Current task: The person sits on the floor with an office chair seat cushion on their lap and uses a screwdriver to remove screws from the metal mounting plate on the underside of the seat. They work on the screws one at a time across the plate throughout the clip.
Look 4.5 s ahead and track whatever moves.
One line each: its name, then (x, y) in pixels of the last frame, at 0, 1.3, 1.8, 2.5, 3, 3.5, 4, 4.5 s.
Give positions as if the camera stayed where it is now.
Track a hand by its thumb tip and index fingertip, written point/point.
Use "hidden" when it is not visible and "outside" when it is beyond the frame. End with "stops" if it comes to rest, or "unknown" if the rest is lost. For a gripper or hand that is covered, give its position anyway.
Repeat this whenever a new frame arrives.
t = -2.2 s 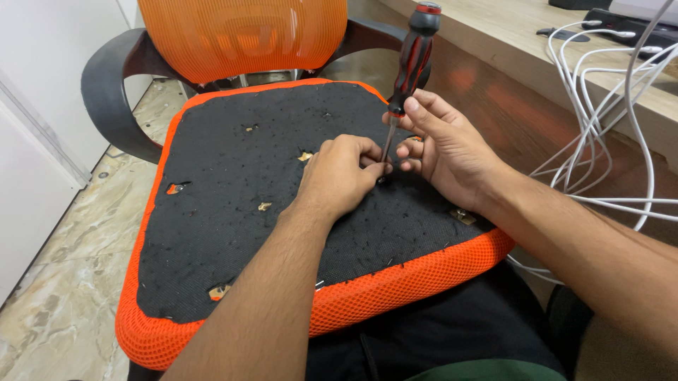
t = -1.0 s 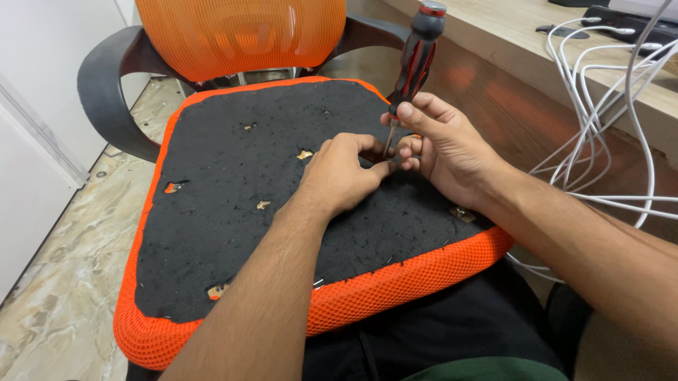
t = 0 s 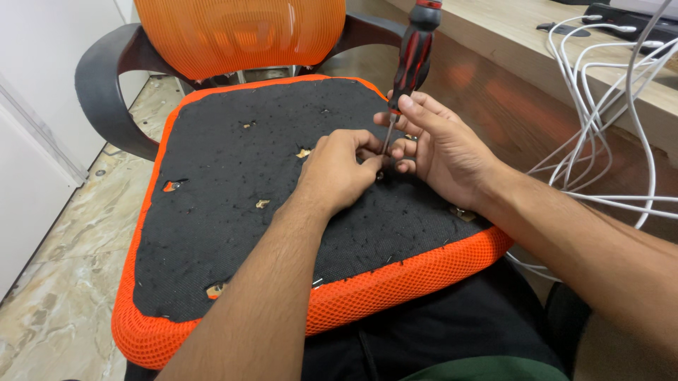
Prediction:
right hand: (407, 99)/(400, 107) (403, 105)/(393, 109) (399, 108)/(395, 111) (407, 98)/(391, 107) (403, 105)/(392, 107) (406, 101)/(391, 101) (399, 111)/(389, 102) (402, 104)/(391, 111)

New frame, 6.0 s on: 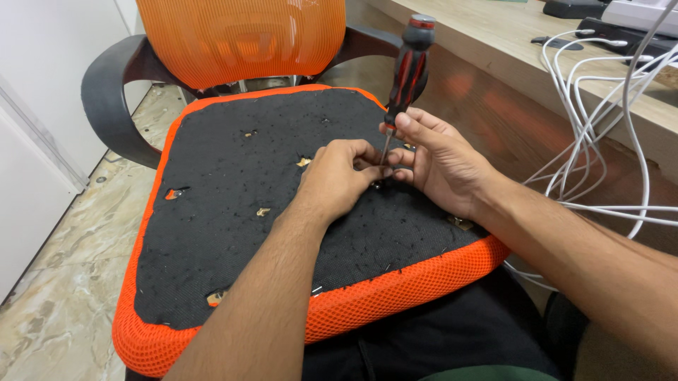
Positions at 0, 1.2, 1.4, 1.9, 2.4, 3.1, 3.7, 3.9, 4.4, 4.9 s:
red and black screwdriver: (402, 91) (398, 90) (396, 89) (393, 88) (390, 88) (395, 90) (396, 88) (399, 90) (400, 90) (428, 81)
left hand: (381, 170)/(378, 164) (384, 172)/(382, 167) (385, 172)/(380, 166) (386, 167)/(380, 164) (386, 169)/(379, 165) (388, 165)/(380, 165) (382, 168)/(383, 166) (384, 166)/(381, 166) (381, 169)/(380, 165) (447, 197)/(419, 180)
right hand: (405, 116)/(396, 122) (404, 111)/(392, 121) (399, 121)/(393, 119) (390, 121)/(388, 117) (392, 121)/(392, 115) (387, 126)/(392, 115) (395, 118)/(388, 121) (397, 116)/(388, 119) (400, 116)/(392, 124) (426, 94)/(420, 98)

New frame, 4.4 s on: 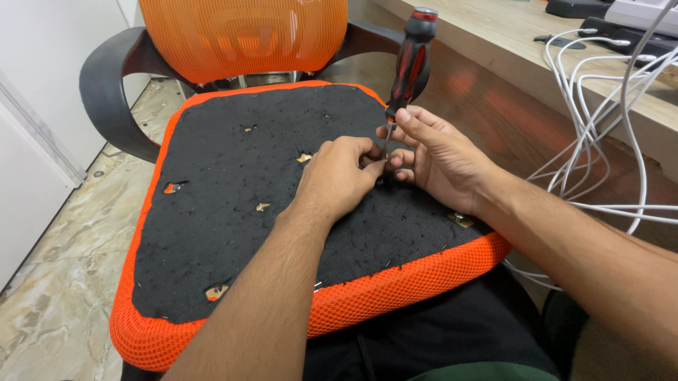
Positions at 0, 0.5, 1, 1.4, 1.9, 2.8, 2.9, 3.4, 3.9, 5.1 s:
red and black screwdriver: (403, 87) (430, 78) (422, 84) (422, 84) (423, 81) (408, 85) (406, 85) (412, 85) (411, 88) (406, 88)
left hand: (382, 165)/(381, 162) (448, 194)/(420, 177) (470, 225)/(457, 218) (467, 222)/(464, 219) (367, 148)/(358, 132) (388, 182)/(378, 173) (390, 180)/(379, 173) (354, 175)/(378, 157) (363, 174)/(374, 166) (393, 172)/(381, 165)
right hand: (402, 112)/(394, 121) (428, 91)/(422, 95) (421, 99)/(417, 101) (419, 101)/(418, 104) (421, 96)/(415, 102) (413, 104)/(401, 106) (415, 102)/(402, 107) (414, 102)/(402, 106) (411, 108)/(398, 105) (405, 110)/(397, 111)

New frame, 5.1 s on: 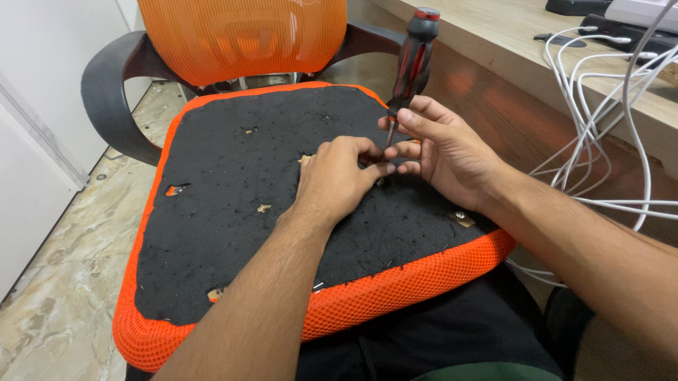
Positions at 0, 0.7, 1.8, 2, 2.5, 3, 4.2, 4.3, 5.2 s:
red and black screwdriver: (405, 87) (384, 85) (389, 81) (394, 83) (399, 86) (398, 86) (390, 87) (385, 85) (391, 89)
left hand: (392, 172)/(381, 165) (377, 165)/(377, 166) (386, 166)/(374, 170) (381, 166)/(378, 170) (375, 168)/(377, 174) (380, 171)/(378, 178) (381, 167)/(379, 168) stops
right hand: (403, 109)/(396, 110) (391, 127)/(379, 124) (384, 136)/(386, 127) (386, 137)/(383, 122) (386, 138)/(385, 123) (387, 137)/(389, 123) (389, 135)/(385, 124) (389, 131)/(386, 121) (390, 136)/(389, 126)

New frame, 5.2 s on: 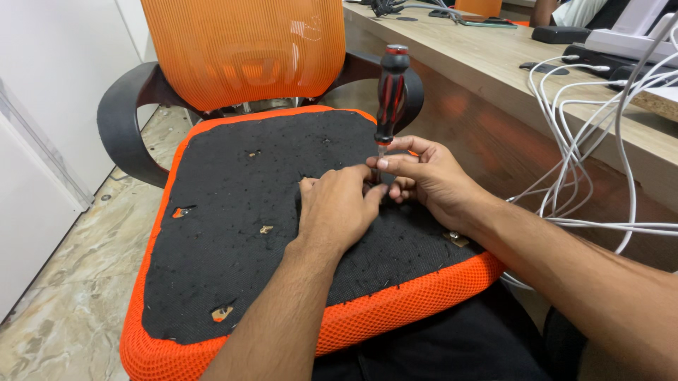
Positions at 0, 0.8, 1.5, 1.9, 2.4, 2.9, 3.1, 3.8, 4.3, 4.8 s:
right hand: (386, 160)/(386, 150) (384, 164)/(384, 151) (382, 166)/(383, 147) (380, 165)/(381, 149) (382, 162)/(383, 132) (384, 164)/(387, 124) (381, 164)/(385, 130) (384, 162)/(391, 129) (383, 162)/(387, 135) (383, 163)/(387, 133)

